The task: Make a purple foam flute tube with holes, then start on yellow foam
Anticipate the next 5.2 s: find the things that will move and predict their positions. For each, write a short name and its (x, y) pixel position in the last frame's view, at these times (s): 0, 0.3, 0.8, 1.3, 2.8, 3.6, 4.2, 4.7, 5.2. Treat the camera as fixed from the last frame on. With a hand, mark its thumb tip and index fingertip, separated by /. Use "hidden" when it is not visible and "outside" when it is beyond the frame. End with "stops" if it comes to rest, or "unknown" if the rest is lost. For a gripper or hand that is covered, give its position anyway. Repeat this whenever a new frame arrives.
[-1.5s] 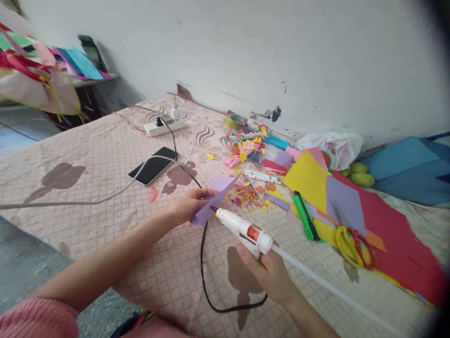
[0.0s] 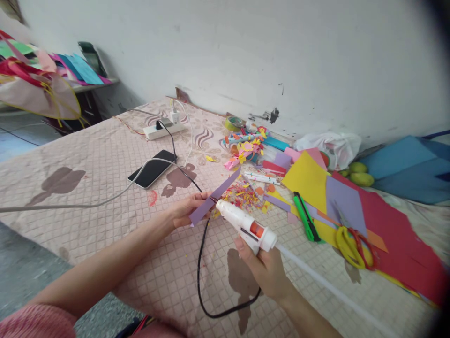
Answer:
white hot glue gun: (248, 226) (252, 218) (254, 214) (259, 207) (269, 189) (266, 203) (255, 211) (246, 222) (238, 235)
right hand: (237, 240)/(242, 249) (242, 232)/(245, 243) (243, 226)/(245, 240) (246, 219)/(250, 234) (257, 201)/(257, 215) (253, 217)/(254, 235) (243, 223)/(245, 241) (235, 236)/(238, 249) (230, 249)/(232, 254)

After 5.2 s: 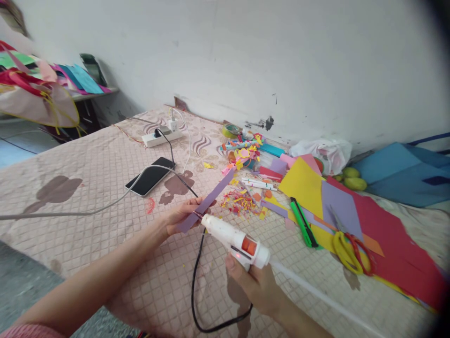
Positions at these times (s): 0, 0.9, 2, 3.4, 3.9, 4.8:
white hot glue gun: (236, 243) hidden (215, 155) stops
purple foam sheet with holes: (207, 202) (167, 216) (235, 256) (239, 245) (238, 243) (241, 240)
left hand: (203, 209)/(213, 203) (166, 221)/(174, 209) (241, 257)/(243, 253) (237, 283)/(245, 257) (236, 280)/(247, 257) (236, 258)/(248, 251)

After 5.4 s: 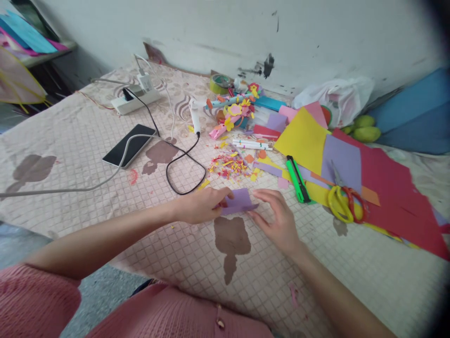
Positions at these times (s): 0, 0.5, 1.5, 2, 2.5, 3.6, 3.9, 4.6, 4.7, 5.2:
left hand: (220, 210)/(233, 202) (221, 208)/(233, 201) (219, 194)/(224, 193) (224, 197)/(225, 196) (221, 217)/(229, 192) (220, 196)/(229, 195) (219, 194)/(224, 195) unknown
right hand: (253, 212)/(253, 195) (237, 233)/(225, 218) (233, 233)/(222, 217) (233, 233)/(222, 216) (233, 232)/(222, 214) (231, 228)/(219, 211) stops

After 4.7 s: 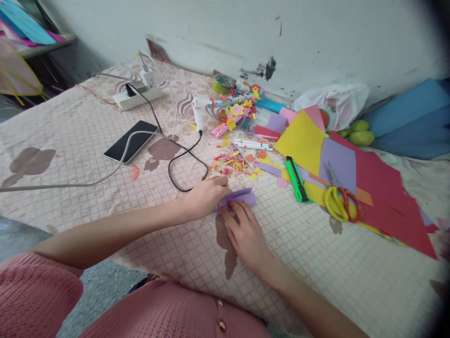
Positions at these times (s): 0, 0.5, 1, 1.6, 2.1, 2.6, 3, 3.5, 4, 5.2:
left hand: (222, 196)/(228, 200) (222, 193)/(235, 192) (219, 198)/(235, 191) (219, 200)/(235, 192) (221, 205)/(234, 195) (221, 203)/(232, 198) (220, 204)/(233, 194) stops
right hand: (230, 223)/(220, 207) (230, 222)/(220, 206) (229, 221)/(219, 205) (228, 221)/(218, 205) (228, 222)/(222, 204) (228, 222)/(220, 205) (237, 218)/(229, 201) (238, 205)/(229, 193) (236, 205)/(229, 197) (241, 204)/(237, 194)

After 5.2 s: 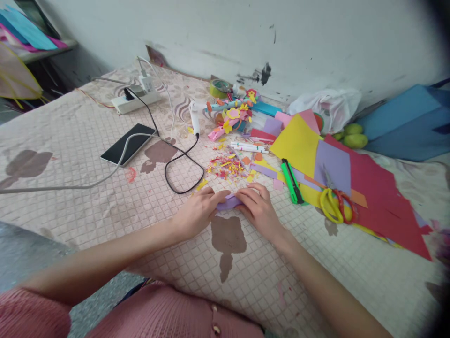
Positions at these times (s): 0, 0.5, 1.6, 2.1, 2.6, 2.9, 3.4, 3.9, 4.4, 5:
left hand: (214, 206)/(229, 196) (217, 206)/(228, 204) (217, 207)/(232, 201) (215, 207)/(233, 199) (218, 208)/(234, 198) (219, 209)/(233, 201) (220, 211)/(233, 208) stops
right hand: (237, 207)/(233, 197) (240, 206)/(244, 185) (246, 207)/(240, 200) (247, 206)/(243, 201) (246, 207)/(243, 202) (246, 207)/(245, 195) (246, 207)/(240, 196) (247, 209)/(236, 197) (243, 211)/(234, 200) (238, 213)/(227, 202)

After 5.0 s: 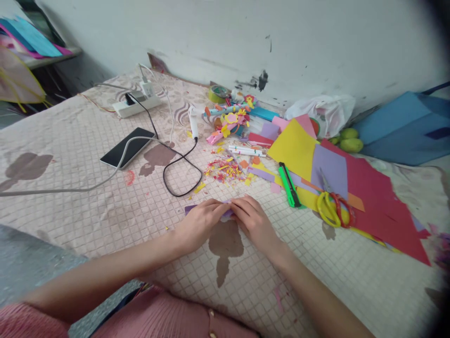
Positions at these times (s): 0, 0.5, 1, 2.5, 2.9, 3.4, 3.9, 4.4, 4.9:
purple foam sheet with holes: (226, 212) (219, 209) (214, 209) (219, 210) (219, 209) (216, 211) (207, 212) stops
left hand: (218, 216)/(232, 209) (211, 214)/(218, 201) (217, 235)/(226, 226) (212, 220)/(217, 214) (213, 220)/(218, 213) (213, 221)/(218, 212) (193, 218)/(196, 202) (197, 220)/(201, 205) (202, 219)/(205, 213)
right hand: (235, 216)/(224, 205) (235, 214)/(224, 206) (235, 213)/(224, 205) (233, 214)/(224, 206) (234, 214)/(223, 207) (222, 216)/(211, 206) stops

